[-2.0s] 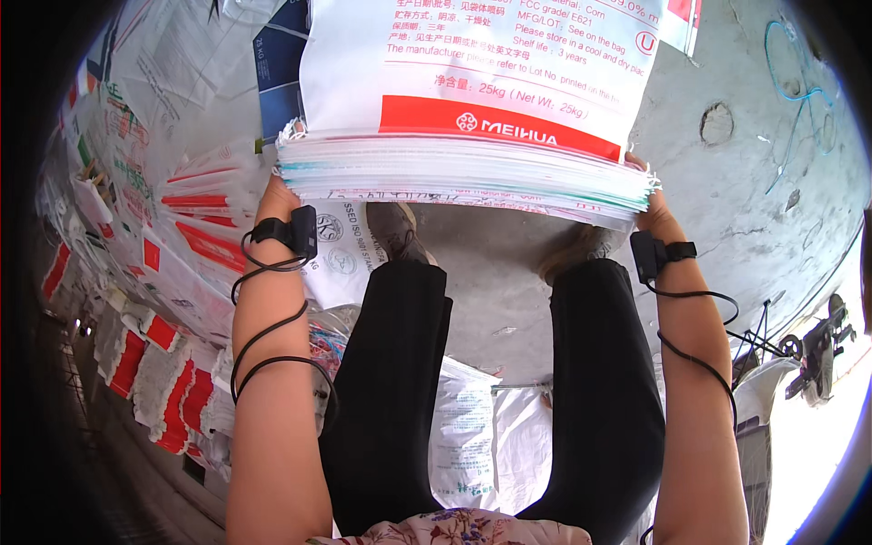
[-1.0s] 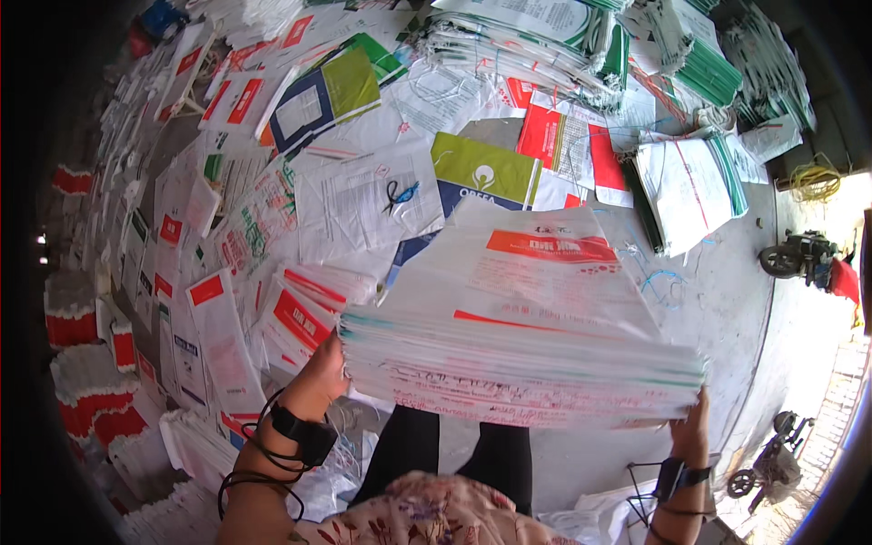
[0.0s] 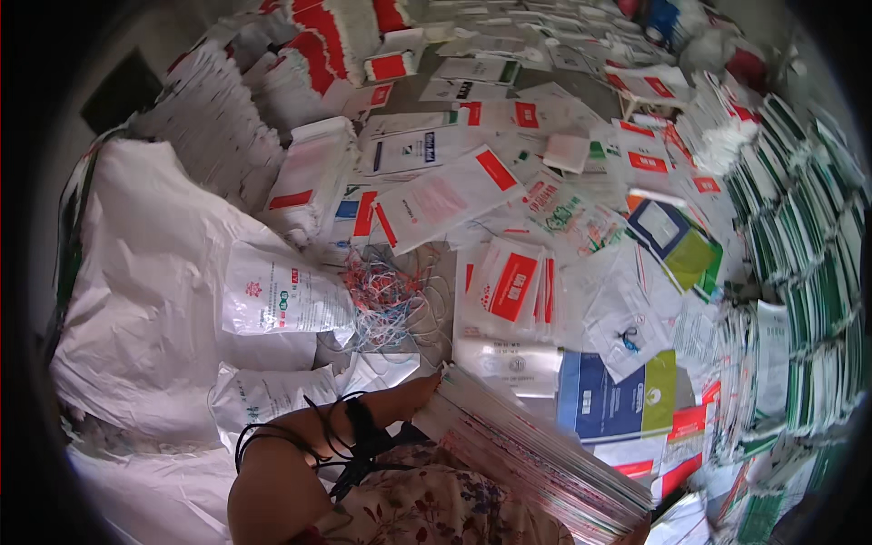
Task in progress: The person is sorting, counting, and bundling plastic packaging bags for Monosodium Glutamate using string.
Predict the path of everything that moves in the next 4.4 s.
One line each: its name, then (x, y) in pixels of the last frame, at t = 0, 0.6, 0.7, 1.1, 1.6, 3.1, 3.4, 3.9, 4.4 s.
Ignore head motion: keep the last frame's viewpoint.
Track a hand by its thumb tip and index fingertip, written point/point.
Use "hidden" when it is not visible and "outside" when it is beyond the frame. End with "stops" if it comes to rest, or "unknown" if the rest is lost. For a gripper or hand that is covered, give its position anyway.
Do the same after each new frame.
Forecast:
thick stack of white and red MSG bags: (531, 456) (440, 322) (430, 302) (423, 244) (424, 192) (344, 84) (289, 117) (277, 156) (277, 156)
left hand: (444, 371)/(459, 387) (331, 284)/(350, 295) (322, 274)/(342, 284) (319, 225)/(334, 233) (330, 184)/(343, 195) (282, 81)/(287, 83) (221, 118)/(226, 123) (260, 194)/(264, 195) (303, 212)/(306, 211)
right hand: (626, 513)/(633, 502) (562, 340)/(566, 324) (553, 313)/(554, 298) (534, 209)/(522, 214) (523, 158)/(514, 165) (404, 41)/(401, 47) (326, 85)/(328, 89) (308, 127)/(308, 132) (400, 152)/(402, 159)

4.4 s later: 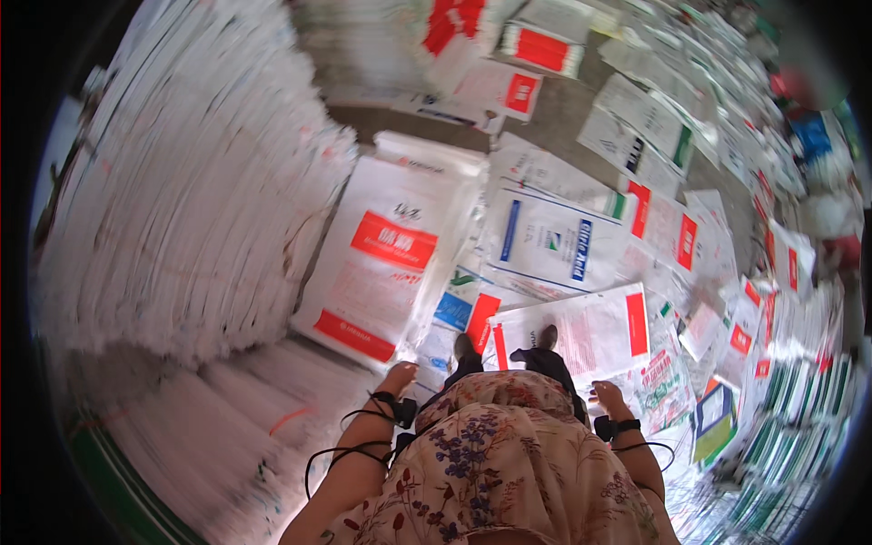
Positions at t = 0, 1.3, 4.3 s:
left hand: (420, 371)/(422, 365) (544, 251)/(545, 252) (739, 349)/(735, 348)
right hand: (597, 387)/(592, 386) (588, 420)/(589, 417) (668, 442)/(664, 438)

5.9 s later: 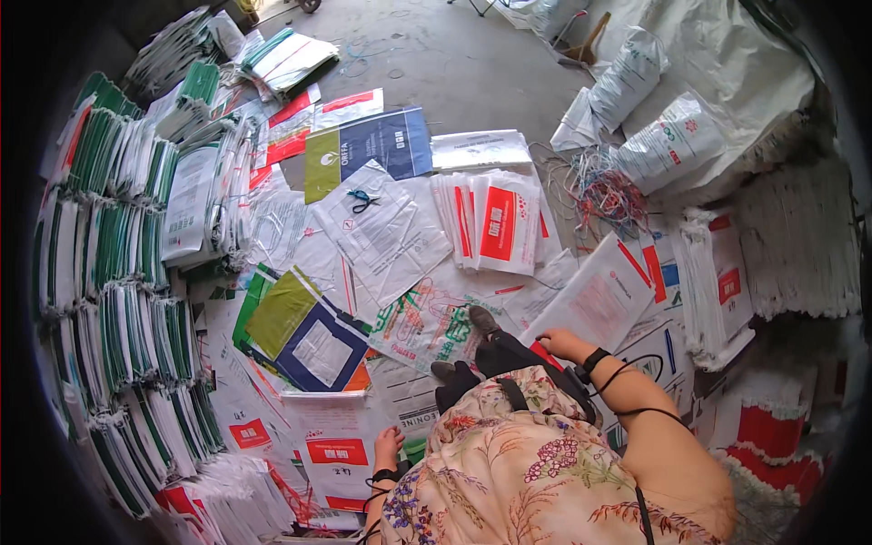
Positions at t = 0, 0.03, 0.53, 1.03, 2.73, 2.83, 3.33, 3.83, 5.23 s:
left hand: (392, 430)/(395, 426) (391, 428)/(394, 424) (408, 408)/(411, 405) (409, 406)/(412, 402) (286, 160)/(290, 161) (287, 146)/(291, 148) (280, 63)/(284, 66) (305, 46)/(310, 48) (276, 54)/(276, 53)
right hand: (544, 342)/(541, 343) (545, 342)/(541, 342) (577, 316)/(571, 317) (559, 267)/(554, 270) (375, 20)/(374, 23) (361, 22)/(360, 26) (356, 30)/(360, 35) (315, 50)/(317, 54) (295, 21)/(291, 28)

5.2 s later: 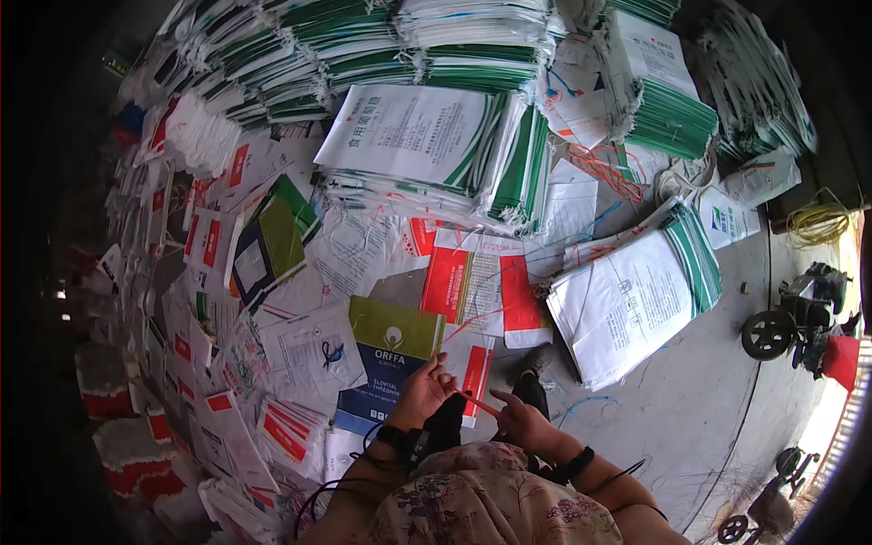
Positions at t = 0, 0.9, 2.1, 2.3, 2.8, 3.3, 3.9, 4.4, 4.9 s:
red plastic string: (466, 395) (309, 350) (224, 212) (204, 249) (175, 269) (163, 277) (165, 285) stops
left hand: (431, 359)/(444, 357) (191, 324)/(198, 320) (155, 255)/(163, 241) (149, 276)/(151, 268) (129, 323)/(130, 316) (118, 321)/(119, 315) (124, 331)/(124, 325) stops
right hand: (499, 423)/(490, 408) (317, 293)/(324, 290) (159, 234)/(161, 244) (164, 215)/(165, 223) (152, 207)/(152, 215) (141, 225)/(142, 233) (139, 234)/(139, 242) stops

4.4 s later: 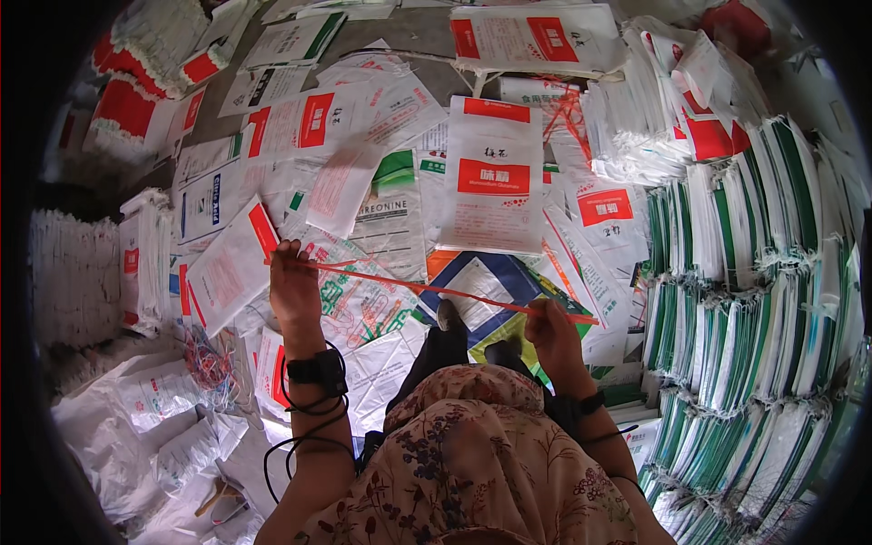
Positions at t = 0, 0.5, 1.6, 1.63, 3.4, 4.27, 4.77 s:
red plastic string: (429, 287) (432, 290) (492, 276) (490, 276) (419, 191) (426, 178) (420, 178)
thin stack of white and red MSG bags: (493, 176) (493, 176) (493, 176) (493, 176) (486, 183) (487, 185) (481, 188)
left hand: (272, 254)/(284, 244) (288, 248)/(299, 239) (430, 252)/(434, 253) (433, 255)/(436, 256) (406, 231)/(410, 233) (422, 206)/(424, 214) (415, 205)/(411, 208)
right hand: (555, 302)/(535, 305) (555, 307)/(534, 309) (545, 231)/(534, 235) (541, 233)/(531, 238) (542, 243)/(538, 242) (546, 214)/(540, 220) (538, 221)/(533, 225)

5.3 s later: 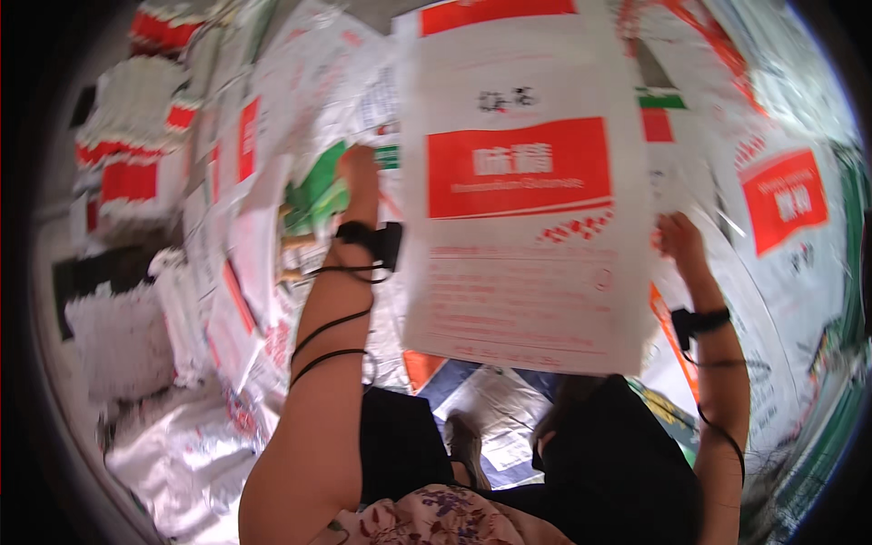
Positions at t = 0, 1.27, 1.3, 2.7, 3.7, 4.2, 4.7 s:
red plastic string: (387, 202) (483, 216) (482, 215) (618, 233) (628, 208) (598, 207) (580, 197)
left hand: (368, 158)/(369, 155) (600, 221)/(594, 220) (599, 219)/(593, 219) (611, 209)/(621, 223) (622, 214)/(631, 214) (578, 174)/(580, 208) (592, 166)/(597, 181)
right hand: (665, 224)/(660, 223) (638, 231)/(634, 226) (636, 229)/(633, 224) (632, 282)/(635, 283) (641, 203)/(634, 204) (658, 176)/(645, 186) (591, 203)/(584, 202)

